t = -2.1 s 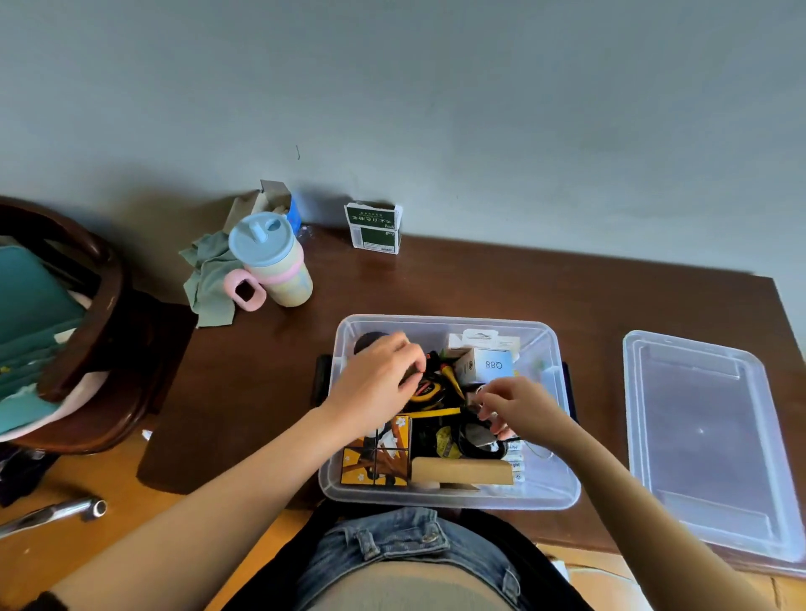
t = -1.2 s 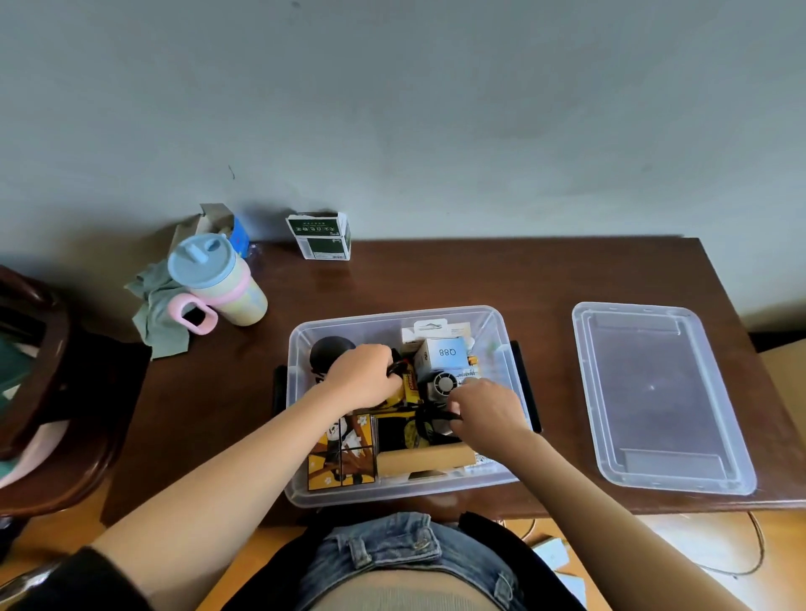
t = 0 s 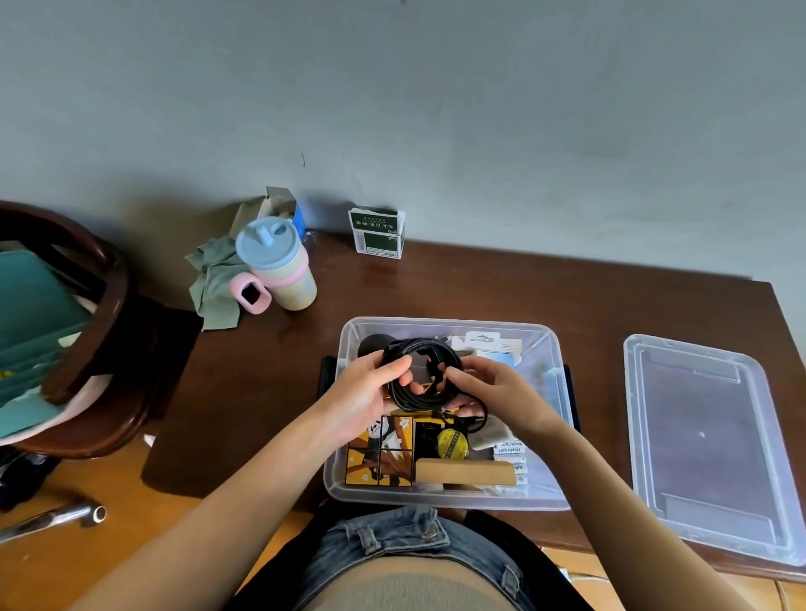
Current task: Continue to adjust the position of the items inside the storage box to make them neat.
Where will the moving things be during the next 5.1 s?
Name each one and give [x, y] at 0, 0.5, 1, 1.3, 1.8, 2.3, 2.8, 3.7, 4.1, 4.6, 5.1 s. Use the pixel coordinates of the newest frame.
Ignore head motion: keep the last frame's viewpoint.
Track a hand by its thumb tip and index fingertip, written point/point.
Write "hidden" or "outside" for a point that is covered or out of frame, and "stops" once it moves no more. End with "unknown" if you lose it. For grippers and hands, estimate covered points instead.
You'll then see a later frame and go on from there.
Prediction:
large coiled black cable: [423, 374] [435, 368] [407, 389] [377, 440] [387, 435] stops
yellow utility knife: [429, 421] [429, 421] [429, 421] [429, 421] [429, 421] [419, 400] [485, 407] [468, 435] stops
yellow tape measure: [452, 443] [452, 443] [452, 443] [452, 443] [452, 443] [474, 437] [498, 430] [490, 454] stops
yellow lip balm tube with red cap: [424, 398] [424, 398] [424, 398] [424, 398] [424, 398] hidden hidden hidden [449, 425] [512, 425] [539, 421]
left hand: [410, 360]/[416, 364] [414, 357]/[429, 360] [399, 372]/[415, 364] [387, 419]/[392, 412] [366, 408]/[394, 382] [394, 400]/[411, 393] [432, 377]/[437, 373] [441, 379]/[434, 388] [458, 416]/[450, 424] [441, 413]/[438, 380] [431, 416]/[425, 397]
right hand: [444, 375]/[438, 373] [457, 397]/[450, 396] [440, 436]/[425, 414] [473, 409]/[462, 408] [444, 414]/[417, 385] [436, 390]/[420, 383] [497, 421]/[506, 423] [495, 418]/[488, 420] [456, 406]/[454, 410] [506, 417]/[506, 426] [528, 415]/[538, 417]

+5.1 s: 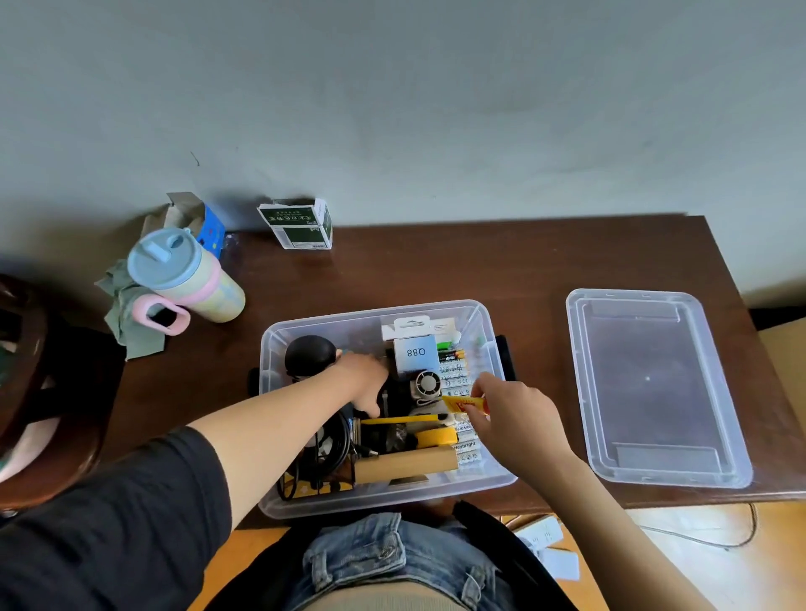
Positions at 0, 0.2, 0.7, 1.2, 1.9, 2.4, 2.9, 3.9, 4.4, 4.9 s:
large coiled black cable: [326, 447] [326, 447] [326, 447] [326, 447] [326, 447] [326, 447] [326, 447] [326, 447] [318, 430] [364, 359]
yellow utility knife: [403, 420] [403, 420] [403, 420] hidden hidden [405, 424] [458, 454] stops
yellow lip balm tube with red cap: [463, 404] [460, 410] hidden hidden [418, 407] stops
small black cable bundle with white band: hidden hidden hidden [361, 362] [289, 346] [323, 346] [425, 392] [435, 401] [441, 407] [441, 407]
black cable bundle with zip tie: hidden [396, 398] [387, 399] [363, 400] [283, 381] [310, 388] [400, 445] [407, 437] stops
left hand: [376, 409]/[370, 390] [371, 408]/[369, 402] [368, 398]/[381, 387] [363, 390]/[369, 359] [297, 377]/[307, 356] [331, 375]/[335, 346] [419, 414]/[425, 397] [281, 386]/[310, 374] [310, 419]/[321, 387] [369, 344]/[375, 335]
right hand: [462, 396]/[473, 396] [476, 405]/[472, 401] [462, 412]/[462, 408] [415, 399]/[408, 394] [383, 405]/[381, 391] [436, 406]/[428, 401] [490, 414]/[484, 417] [337, 415]/[351, 401] [330, 407]/[334, 408] [371, 355]/[390, 358]

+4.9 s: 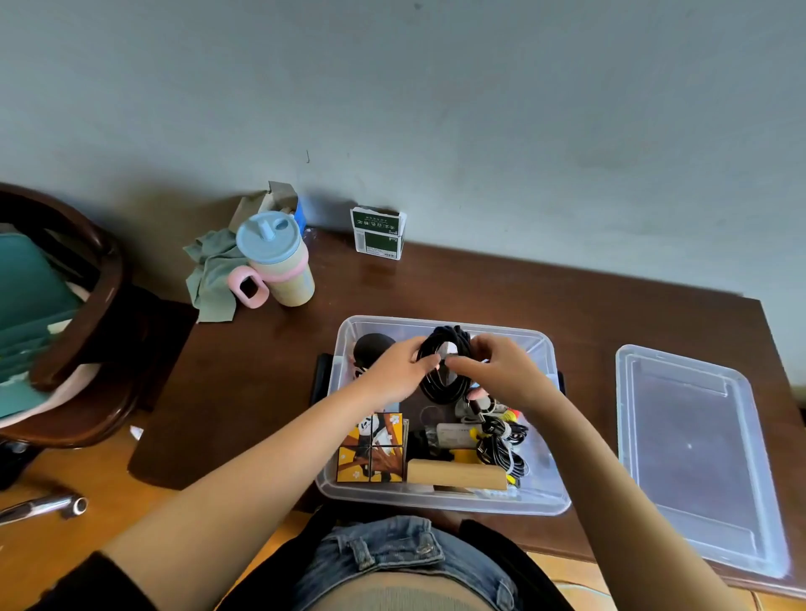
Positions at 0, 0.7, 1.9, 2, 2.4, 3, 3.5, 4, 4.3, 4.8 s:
large coiled black cable: [446, 363] [421, 360] [440, 357] [444, 357] [447, 370] [454, 377] [454, 377] [454, 377] [454, 377] [433, 375]
small black cable bundle with white band: [501, 428] [501, 428] [501, 428] [501, 428] [501, 428] [501, 427] [480, 391] [430, 360] [400, 374] [414, 382]
left hand: [443, 351]/[446, 345] [411, 392]/[419, 393] [436, 378]/[424, 347] [437, 379]/[426, 348] [431, 385]/[420, 362] [412, 396]/[418, 389] [468, 400]/[474, 387] [433, 377]/[438, 368] [407, 385]/[389, 398] [411, 388]/[393, 405]
right hand: [449, 361]/[462, 368] [422, 370]/[437, 371] [431, 395]/[443, 369] [430, 398]/[440, 377] [510, 412]/[506, 406] [513, 429]/[503, 420] [474, 384]/[485, 384] [454, 352]/[444, 357] [448, 402]/[468, 423] [440, 394]/[447, 410]

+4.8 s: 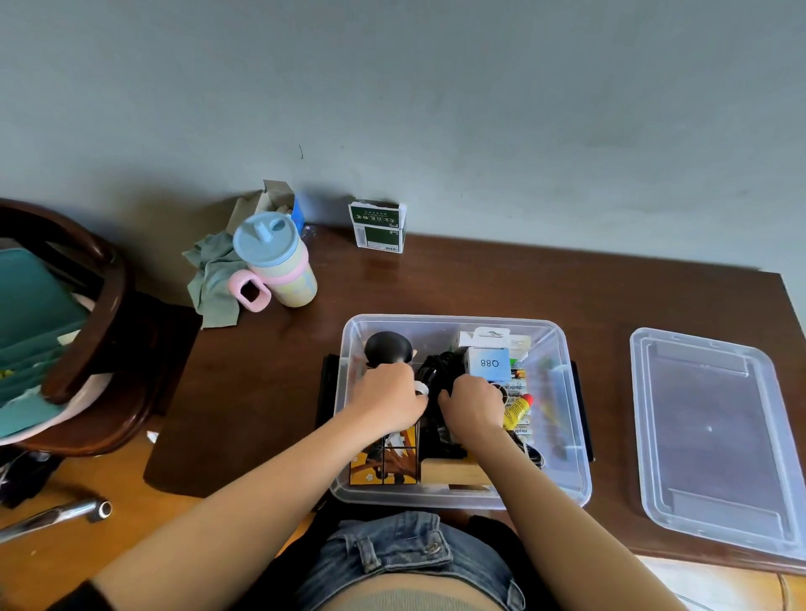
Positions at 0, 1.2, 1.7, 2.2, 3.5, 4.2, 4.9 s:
small black cable bundle with white band: [423, 380] [423, 370] [424, 364] [425, 365] hidden hidden hidden
black cable bundle with zip tie: [529, 452] [529, 452] [516, 437] [532, 422] [418, 371] [424, 366] [425, 367]
left hand: [420, 386]/[403, 405] [425, 407]/[431, 389] [438, 393]/[428, 368] [433, 394]/[426, 377] [424, 405]/[424, 385] [427, 394]/[432, 369] [428, 407]/[438, 408]
right hand: [450, 389]/[458, 406] [440, 392]/[449, 393] [518, 443]/[515, 428] [527, 442]/[522, 412] [440, 407]/[442, 424] [435, 414]/[440, 434] [515, 425]/[508, 427]

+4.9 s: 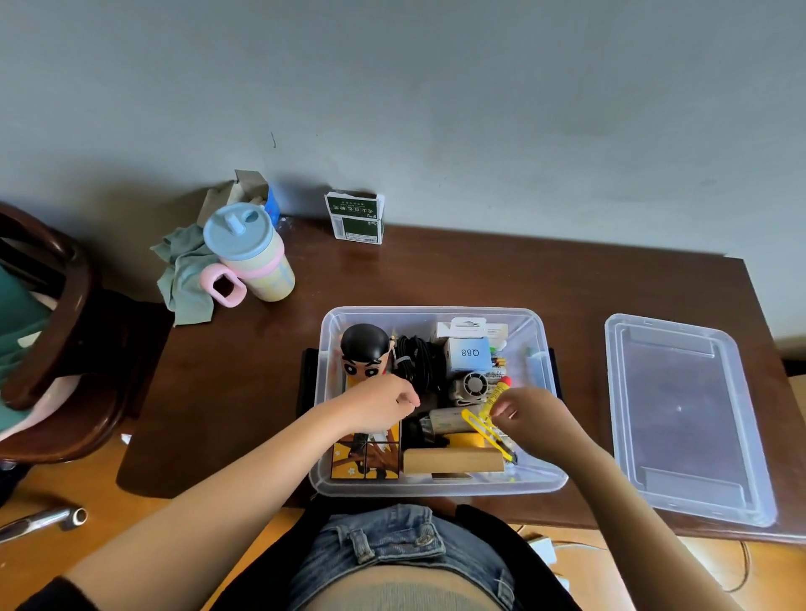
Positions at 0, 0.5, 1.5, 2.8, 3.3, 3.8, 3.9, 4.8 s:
yellow utility knife: [487, 435] [512, 459] [548, 463] stops
yellow tape measure: [465, 441] [465, 441] [465, 441] [461, 428] [462, 431] [442, 431] [443, 432] [444, 416]
gray-white cylindrical roll: [448, 421] [453, 420] [463, 419] [507, 405] [506, 411] [477, 414] stops
left hand: [410, 398]/[420, 398] [404, 425]/[412, 414] [454, 429]/[447, 407] [463, 421]/[442, 405] [445, 423]/[458, 412] [422, 425]/[434, 421] [422, 425]/[434, 421] [434, 419]/[439, 405]
right hand: [495, 412]/[489, 415] [476, 422]/[482, 418] [496, 422]/[489, 413] [507, 394]/[524, 404] [506, 396]/[524, 411] [478, 410]/[499, 427] [471, 408]/[495, 424] [484, 398]/[503, 411]

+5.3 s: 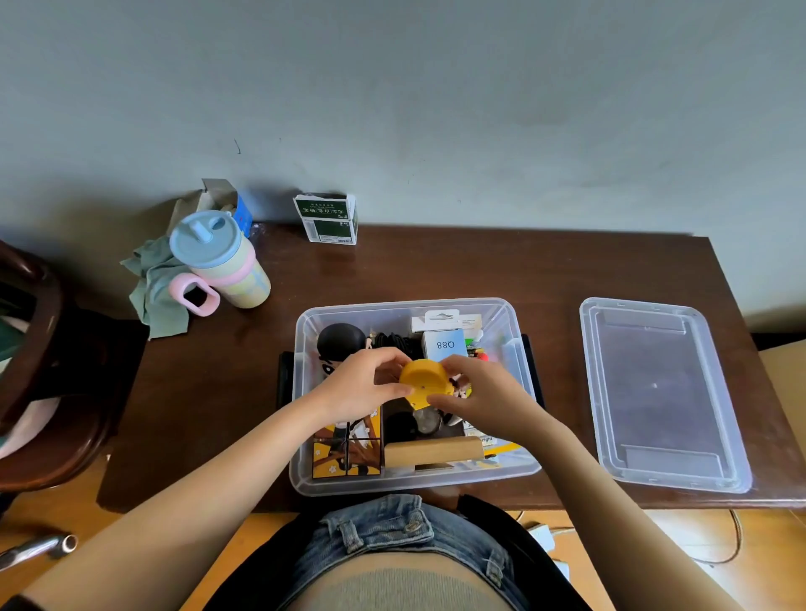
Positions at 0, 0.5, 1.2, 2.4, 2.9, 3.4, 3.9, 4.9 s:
yellow tape measure: [424, 382] [472, 362] [483, 365] [489, 356] [497, 368] [485, 371] [458, 371] [415, 358]
small round metal tin: [427, 421] [427, 421] [430, 427] [459, 358] [470, 369] [458, 371] [429, 368] [359, 360]
round black object: [401, 423] hidden hidden [424, 425] [415, 419] [407, 414] [399, 409] [399, 409]
left hand: [414, 388]/[418, 372] [396, 417]/[393, 416] [409, 414]/[404, 413] [420, 419]/[419, 421] [408, 415]/[403, 408] [391, 397]/[401, 387] [422, 343]/[438, 346] [358, 354]/[369, 336]
right hand: [425, 393]/[430, 373] [466, 369]/[480, 369] [475, 372]/[489, 374] [479, 348]/[476, 343] [486, 358]/[488, 352] [476, 362]/[478, 349] [451, 361]/[453, 351] [418, 371]/[421, 342]

